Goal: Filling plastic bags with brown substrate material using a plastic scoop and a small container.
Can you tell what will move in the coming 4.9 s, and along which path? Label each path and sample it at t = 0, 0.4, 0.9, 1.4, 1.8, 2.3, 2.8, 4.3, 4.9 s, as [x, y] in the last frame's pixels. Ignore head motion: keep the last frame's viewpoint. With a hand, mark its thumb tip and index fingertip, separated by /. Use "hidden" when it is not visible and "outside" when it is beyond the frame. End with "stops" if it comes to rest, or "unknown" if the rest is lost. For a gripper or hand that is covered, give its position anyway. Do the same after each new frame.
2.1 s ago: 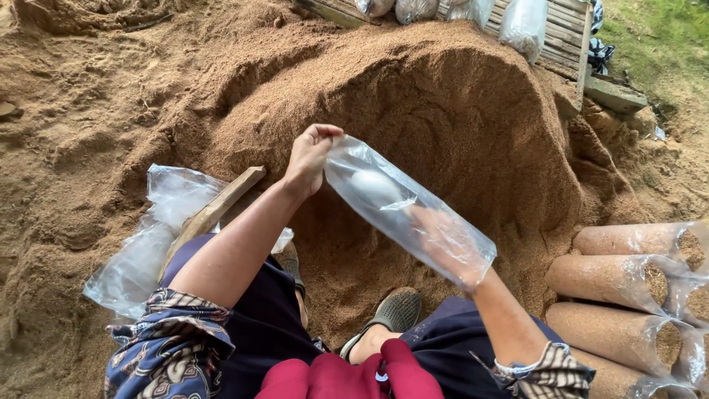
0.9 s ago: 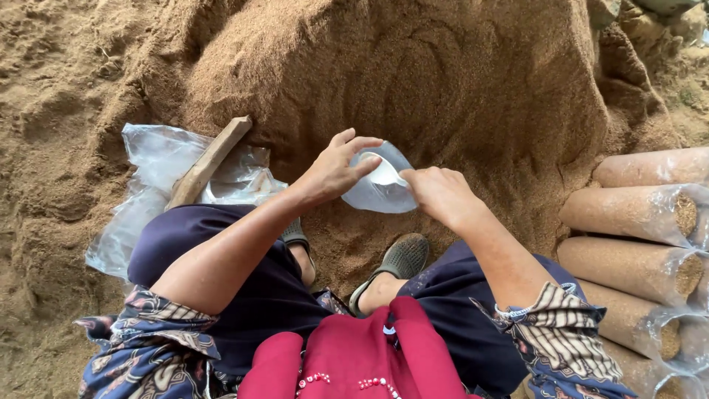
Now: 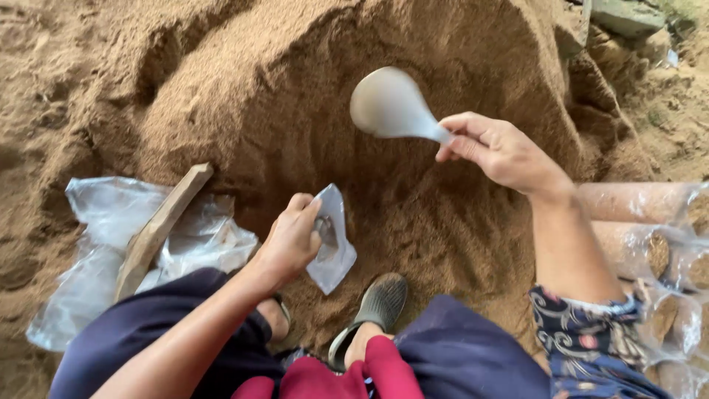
clear plastic bag: [330, 241] [328, 217] [336, 199] [341, 206] [342, 207] [343, 204] [343, 215] [339, 205] [341, 200]
white plastic scoop: [399, 111] [391, 203] [394, 117] [361, 156] [489, 208] [440, 127] [350, 172] [371, 158] [413, 139]
left hand: [313, 233]/[319, 207] [306, 218]/[307, 189] [314, 202]/[311, 175] [314, 205]/[311, 174] [315, 208]/[312, 178] [318, 206]/[314, 171] [317, 202]/[313, 170] [310, 203]/[309, 168] [317, 202]/[313, 166]
right hand: [448, 145]/[429, 138] [413, 202]/[411, 205] [418, 135]/[414, 130] [392, 166]/[389, 159] [467, 215]/[477, 211] [436, 147]/[435, 138] [393, 186]/[374, 167] [400, 181]/[389, 167] [438, 146]/[434, 143]

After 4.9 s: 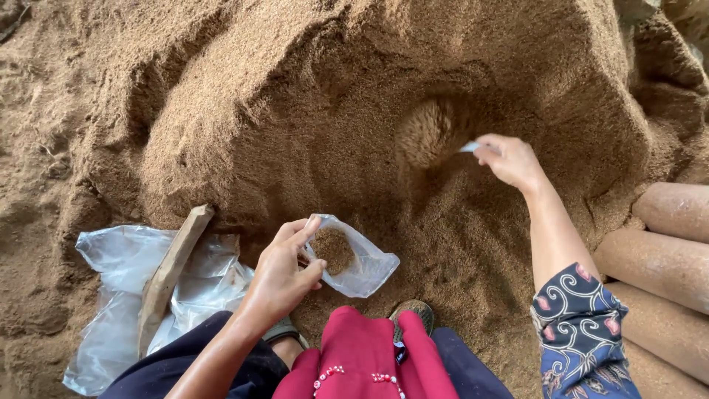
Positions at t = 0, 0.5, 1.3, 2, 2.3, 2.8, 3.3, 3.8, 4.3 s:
white plastic scoop: [445, 142] [414, 207] [561, 190] [448, 160] [394, 217] [402, 229] [425, 98] [379, 252] [429, 201]
right hand: [478, 151]/[473, 146] [449, 214]/[438, 203] [543, 209]/[543, 201] [449, 189]/[441, 177] [422, 251]/[408, 235] [428, 232]/[428, 233] [452, 126]/[447, 120] [418, 238]/[409, 246] [462, 205]/[459, 207]

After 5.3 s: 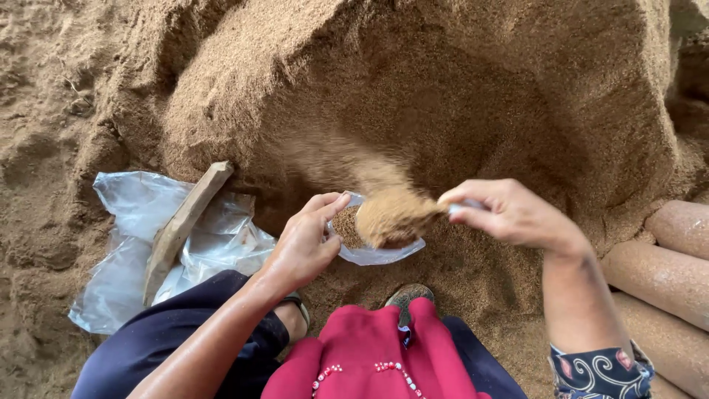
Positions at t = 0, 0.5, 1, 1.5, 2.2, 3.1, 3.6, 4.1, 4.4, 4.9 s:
white plastic scoop: [412, 215] [427, 168] [493, 64] [400, 210] [394, 189] [407, 196] [436, 179] [537, 180] [493, 116] [413, 183]
right hand: [455, 212]/[439, 209] [465, 181]/[454, 178] [512, 93]/[515, 77] [447, 209]/[433, 205] [423, 185]/[418, 182] [455, 202]/[440, 195] [481, 203]/[472, 190] [518, 191]/[526, 183] [486, 144]/[487, 127] [448, 225]/[430, 201]

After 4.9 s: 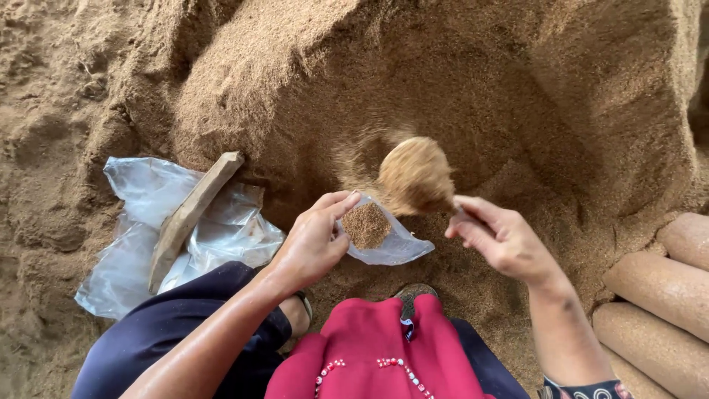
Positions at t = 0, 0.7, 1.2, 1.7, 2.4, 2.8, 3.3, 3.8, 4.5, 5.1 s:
white plastic scoop: [425, 183] [497, 199] [477, 119] [392, 245] [467, 102] [470, 118] [400, 216] [426, 133] [416, 205] [449, 198]
right hand: [459, 227]/[442, 202] [518, 208]/[516, 204] [505, 152]/[505, 138] [428, 236]/[430, 254] [499, 118]/[496, 109] [506, 152]/[502, 134] [456, 203]/[441, 211] [447, 139]/[441, 135] [458, 210]/[442, 201] [485, 204]/[477, 197]

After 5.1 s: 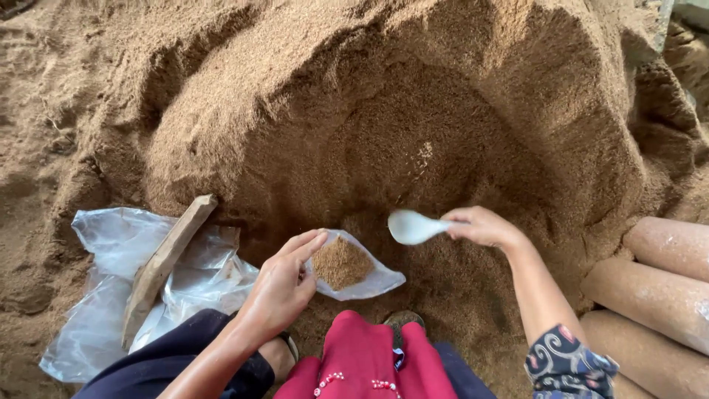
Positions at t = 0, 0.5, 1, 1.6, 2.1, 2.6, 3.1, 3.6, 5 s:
white plastic scoop: [419, 227] [439, 120] [376, 273] [391, 217] [423, 122] [368, 269] [471, 226] [438, 119] [434, 119]
left hand: [306, 278]/[325, 235] [327, 286]/[322, 235] [316, 289]/[322, 237] [313, 285]/[328, 235] [310, 280]/[325, 231] [316, 284]/[324, 236] [312, 281]/[325, 234] [312, 278]/[322, 231] [323, 275]/[329, 235]
right hand: [453, 230]/[445, 224] [466, 145]/[466, 128] [416, 259]/[399, 259] [421, 216]/[418, 215] [450, 147]/[453, 129] [412, 248]/[400, 252] [495, 226]/[489, 219] [470, 146]/[472, 129] [446, 147]/[455, 136]

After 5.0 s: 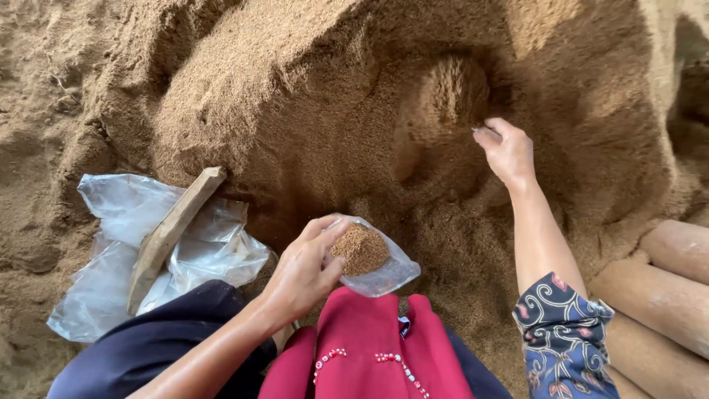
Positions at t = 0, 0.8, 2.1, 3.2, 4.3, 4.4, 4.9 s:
clear plastic bag: [371, 257] [377, 256] [370, 314] [365, 312] [361, 311] [362, 314] [368, 321]
white plastic scoop: [461, 105] [402, 255] [423, 260] [397, 254] [388, 263] [395, 267] [410, 253]
left hand: [339, 264]/[347, 222] [348, 239]/[367, 218] [334, 314]/[326, 279] [325, 313]/[317, 322] [325, 310]/[318, 308] [325, 314]/[317, 313] [346, 334]/[319, 321]
right hand: [472, 137]/[482, 125] [445, 288]/[442, 282] [409, 313]/[424, 298] [408, 304]/[415, 302] [395, 309]/[407, 307] [401, 315]/[411, 315] [391, 308]/[414, 293]

